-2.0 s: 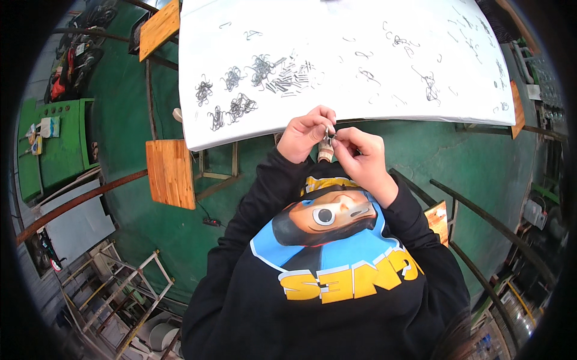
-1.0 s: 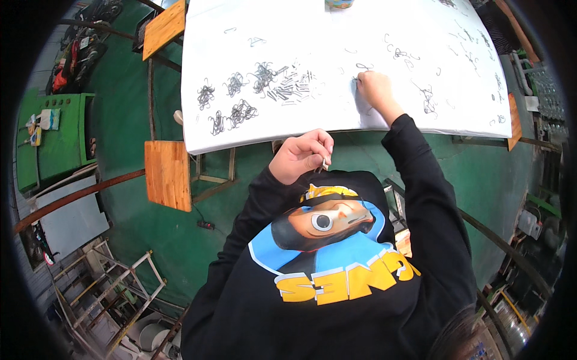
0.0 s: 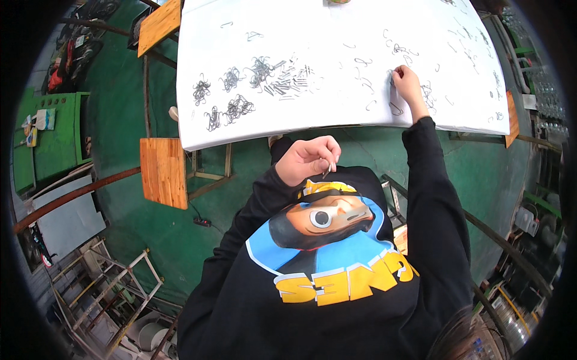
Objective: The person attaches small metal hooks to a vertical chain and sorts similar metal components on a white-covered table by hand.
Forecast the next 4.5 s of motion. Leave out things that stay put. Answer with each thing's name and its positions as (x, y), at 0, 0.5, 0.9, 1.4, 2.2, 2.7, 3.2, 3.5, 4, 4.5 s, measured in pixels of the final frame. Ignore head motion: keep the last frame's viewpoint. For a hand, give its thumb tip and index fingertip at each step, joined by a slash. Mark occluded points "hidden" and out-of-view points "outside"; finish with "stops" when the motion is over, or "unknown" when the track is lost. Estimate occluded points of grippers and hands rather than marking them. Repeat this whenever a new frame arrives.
bunch of linked metal hooks and clips: (328, 169) (327, 179) (322, 179) (312, 183) (320, 175) (306, 166) (262, 160) (248, 162) hidden hidden
left hand: (326, 168)/(330, 175) (323, 181)/(328, 183) (321, 176)/(324, 183) (312, 183)/(315, 189) (319, 173)/(321, 180) (307, 165)/(309, 173) (258, 159)/(263, 163) (242, 167)/(246, 172) (172, 204)/(179, 208) (144, 171)/(152, 174)
right hand: (395, 73)/(396, 71) (362, 59)/(364, 58) (330, 108)/(353, 71) (315, 78)/(338, 54) (374, 43)/(372, 32) (365, 65)/(377, 37) (365, 73)/(356, 58) (301, 54)/(293, 26) outside outside

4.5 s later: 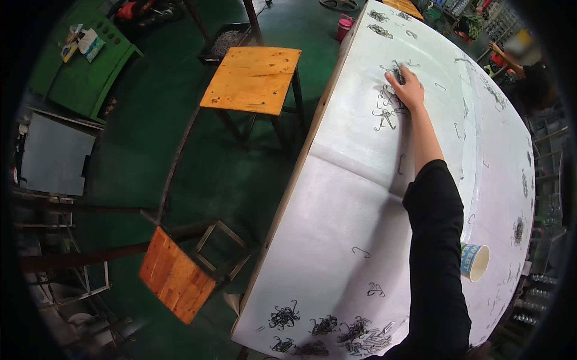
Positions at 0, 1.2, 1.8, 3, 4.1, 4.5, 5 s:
heap of dark wire hooks: (393, 92) (429, 290) (403, 345) (425, 338) stops
right hand: (383, 80)/(401, 67) (429, 281)/(430, 280) (404, 336)/(414, 328) (400, 321)/(403, 320) outside stops

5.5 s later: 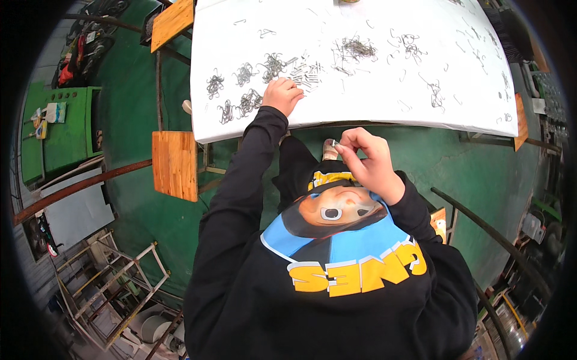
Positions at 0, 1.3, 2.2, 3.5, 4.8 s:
bunch of linked metal hooks and clips: (334, 146) (325, 126) (331, 121) (330, 123) (327, 125)
left hand: (302, 96)/(300, 93) (321, 128)/(320, 129) (320, 121)/(319, 120) (298, 88)/(294, 87) (326, 123)/(319, 118)
right hand: (338, 148)/(344, 144) (361, 99)/(360, 95) (344, 109)/(341, 113) (338, 126)/(343, 127) (335, 123)/(337, 123)

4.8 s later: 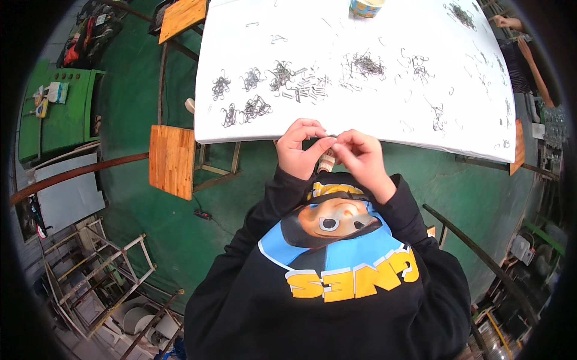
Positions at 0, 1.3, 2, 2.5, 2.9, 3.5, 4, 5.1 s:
bunch of linked metal hooks and clips: (331, 141) (327, 150) (333, 149) (330, 159) (337, 145) (338, 143) (331, 138) (335, 137)
small flat metal clip: hidden hidden hidden hidden (295, 93) (339, 133) hidden hidden
left hand: (331, 140)/(324, 135) (324, 152)/(318, 147) (307, 101)/(294, 98) (300, 101)/(296, 103) (297, 97)/(294, 97) (333, 134)/(334, 130) (325, 138)/(325, 136) (326, 139)/(326, 134)
right hand: (339, 140)/(341, 140) (335, 139)/(337, 142) (341, 152)/(344, 153) (337, 156)/(341, 157) (345, 146)/(349, 147) (340, 148)/(344, 147) (348, 132)/(350, 120) (342, 123)/(344, 125)

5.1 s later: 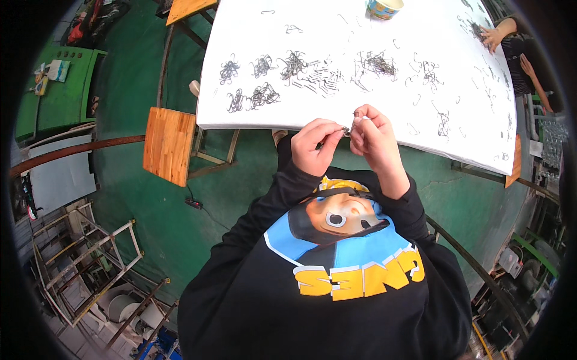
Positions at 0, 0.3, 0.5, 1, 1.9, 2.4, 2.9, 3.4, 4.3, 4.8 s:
bunch of linked metal hooks and clips: (347, 131) (353, 133) (352, 138) (355, 138) (341, 133) (339, 134) (333, 145) (332, 138) (339, 137) (343, 143)
small flat metal clip: hidden hidden hidden (300, 84) (339, 117) hidden hidden hidden hidden hidden
single wire hook: hidden hidden hidden hidden hidden hidden hidden (371, 92) (353, 138) hidden
left hand: (338, 132)/(338, 127) (339, 125)/(343, 116) (307, 88)/(304, 81) (300, 87)/(297, 83) (335, 113)/(338, 111) (334, 136)/(331, 130) (331, 147)/(327, 145) (331, 144)/(329, 139) (329, 136)/(327, 127) (313, 87)/(311, 84)
right hand: (356, 118)/(358, 120) (363, 133)/(365, 133) (369, 141)/(372, 139) (361, 143)/(367, 141) (348, 136)/(349, 133) (340, 143)/(343, 134) (362, 77)/(365, 80) (381, 99)/(378, 94) (351, 144)/(354, 142) (356, 157)/(357, 153)

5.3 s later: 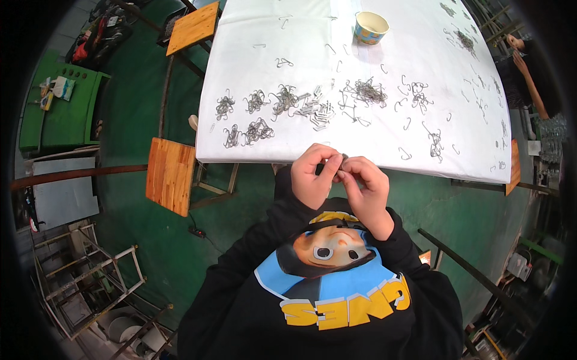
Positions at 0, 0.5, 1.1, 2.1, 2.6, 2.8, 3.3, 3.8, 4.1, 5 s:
bunch of linked metal hooks and clips: (342, 162) (329, 170) (321, 175) (328, 179) (336, 182) (335, 179) (334, 167) (330, 176) (317, 172) (326, 172)
small flat metal clip: hidden hidden hidden hidden hidden (323, 118) (334, 162) hidden hidden hidden
left hand: (338, 159)/(338, 160) (326, 169)/(324, 170) (317, 175)/(315, 176) (317, 153)/(316, 141) (325, 120)/(327, 117) (328, 119)/(327, 118) (329, 169)/(328, 163) (327, 182)/(323, 179) (317, 179)/(312, 175) (320, 173)/(318, 169)
right hand: (343, 172)/(344, 170) (351, 143)/(351, 137) (359, 101)/(360, 105) (340, 189)/(344, 185) (348, 188)/(351, 185) (346, 184)/(348, 182) (333, 178)/(337, 172) (362, 109)/(364, 105) (353, 96)/(355, 92) (334, 175)/(337, 175)

